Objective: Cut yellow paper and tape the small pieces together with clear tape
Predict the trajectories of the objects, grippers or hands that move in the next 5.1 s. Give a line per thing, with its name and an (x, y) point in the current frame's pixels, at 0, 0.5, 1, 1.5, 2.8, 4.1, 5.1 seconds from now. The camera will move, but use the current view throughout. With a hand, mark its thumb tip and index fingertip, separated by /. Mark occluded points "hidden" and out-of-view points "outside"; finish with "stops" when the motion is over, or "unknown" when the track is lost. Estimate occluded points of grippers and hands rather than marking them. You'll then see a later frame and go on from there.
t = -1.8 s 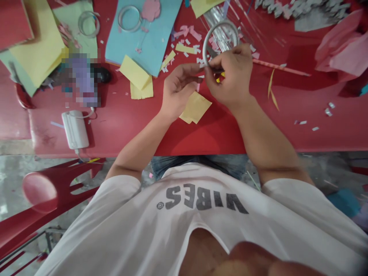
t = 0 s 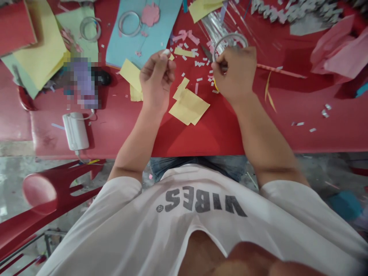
white tape roll: (231, 49) (226, 62) stops
small strip of tape: (166, 53) (190, 72) (197, 80) (195, 86) (194, 83) (192, 82) (196, 78)
left hand: (154, 51)/(162, 53) (188, 69)/(189, 74) (198, 78)/(197, 84) (187, 77)/(187, 73) (191, 83)/(190, 89) (183, 74)/(180, 83) (171, 65)/(168, 75)
right hand: (213, 67)/(215, 70) (201, 74)/(201, 76) (195, 82)/(205, 87) (198, 82)/(202, 90) (191, 84)/(197, 90) (189, 83)/(198, 90) (194, 75)/(201, 86)

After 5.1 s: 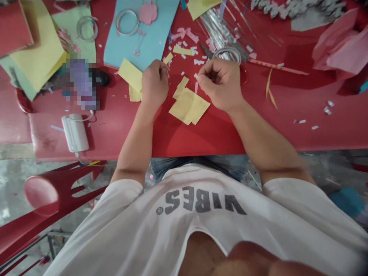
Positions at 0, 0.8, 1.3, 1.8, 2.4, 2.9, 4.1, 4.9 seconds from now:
overlapped yellow paper pieces: (190, 107) (190, 107) (190, 107) (190, 107) (191, 107) (191, 107) (192, 85) (189, 90)
left hand: (171, 64)/(168, 74) (188, 85)/(196, 74) (189, 86)/(197, 73) (190, 90)/(198, 57) (190, 101)/(187, 89) (191, 97)/(185, 90) (192, 78)/(188, 76) (195, 80)/(190, 69)
right hand: (194, 73)/(202, 84) (193, 76)/(202, 83) (194, 74)/(201, 82) (201, 71)/(205, 79) (192, 81)/(196, 74) (195, 100)/(192, 79) (198, 83)/(200, 72) (195, 87)/(199, 77)

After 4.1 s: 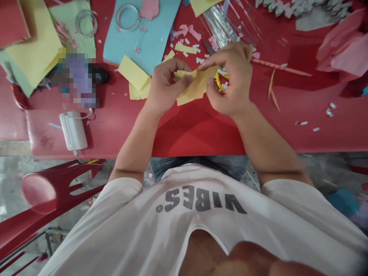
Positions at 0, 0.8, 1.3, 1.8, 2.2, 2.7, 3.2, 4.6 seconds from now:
overlapped yellow paper pieces: (195, 84) (192, 89) (194, 91) (195, 92) stops
left hand: (194, 77)/(190, 75) (198, 79)/(192, 67) (192, 81)/(195, 82) (193, 83)/(197, 84) (194, 83)/(197, 85) (199, 83)/(198, 79) (199, 84)/(196, 84) (198, 82)/(197, 81)
right hand: (200, 82)/(202, 71) (198, 86)/(201, 76) (197, 86)/(203, 83) (196, 90)/(201, 87) (194, 92)/(201, 87) (195, 90)/(198, 88) (194, 89)/(195, 88) (200, 83)/(202, 86)

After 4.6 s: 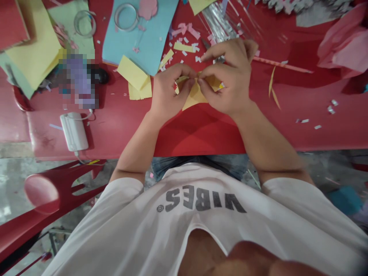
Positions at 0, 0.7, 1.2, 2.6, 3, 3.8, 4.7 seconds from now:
white tape roll: (229, 56) (229, 56) (229, 56) (229, 56) (229, 56) (229, 56) (219, 42)
overlapped yellow paper pieces: (196, 90) (196, 91) (196, 89) (196, 88) (195, 89) (193, 90) (191, 103)
left hand: (197, 81)/(196, 80) (197, 85)/(197, 66) (195, 84)/(195, 63) (192, 77)/(188, 63) (191, 75)/(190, 66) (192, 79)/(190, 66) (194, 80)/(195, 57)
right hand: (199, 82)/(201, 85) (199, 82)/(202, 83) (200, 83)/(199, 83) (199, 79)/(205, 53) (202, 80)/(205, 55) (198, 81)/(196, 73) (208, 65)/(206, 61)

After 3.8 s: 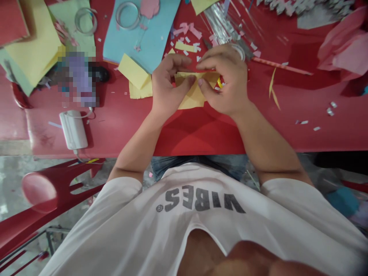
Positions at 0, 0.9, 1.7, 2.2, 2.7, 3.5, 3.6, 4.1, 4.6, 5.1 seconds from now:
white tape roll: (231, 55) (221, 42) (216, 48) (214, 55) (222, 46) (223, 59) stops
overlapped yellow paper pieces: (194, 90) (192, 102) stops
small strip of tape: hidden hidden hidden hidden (146, 44) (210, 60) (210, 60) (213, 59) (213, 58) hidden
left hand: (193, 79)/(191, 66) (195, 80)/(197, 56) (195, 76)/(193, 46) (198, 77)/(200, 74) (142, 40)/(161, 54) (198, 90)/(209, 66) (197, 91)/(209, 65) (202, 96)/(212, 62) (201, 97)/(212, 61) (184, 77)/(186, 47)
right hand: (199, 80)/(197, 72) (209, 65)/(207, 61) (204, 74)/(202, 73) (201, 77)/(199, 75) (208, 70)/(205, 71) (210, 71)/(210, 66) (211, 70)/(212, 65) (215, 66)/(219, 73) (216, 66)/(216, 67) (203, 74)/(203, 73)

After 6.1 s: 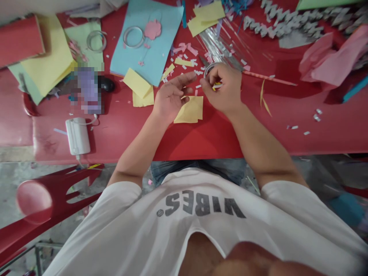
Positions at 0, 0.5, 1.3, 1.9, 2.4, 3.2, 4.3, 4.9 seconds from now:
overlapped yellow paper pieces: (189, 110) (189, 110) (189, 110) (189, 110) (189, 110) (189, 110) (190, 109) (192, 101)
left hand: (181, 93)/(193, 76) (191, 103)/(205, 79) (191, 100)/(205, 77) (193, 101)/(205, 84) (190, 95)/(200, 79) (185, 91)/(192, 74) (188, 108)/(187, 95) (191, 91)/(187, 90)
right hand: (198, 81)/(208, 85) (200, 83)/(199, 86) (201, 82)/(198, 84) (205, 87)/(204, 88) (203, 82)/(203, 85) (210, 75)/(209, 80) (191, 101)/(190, 80) (195, 94)/(198, 86)

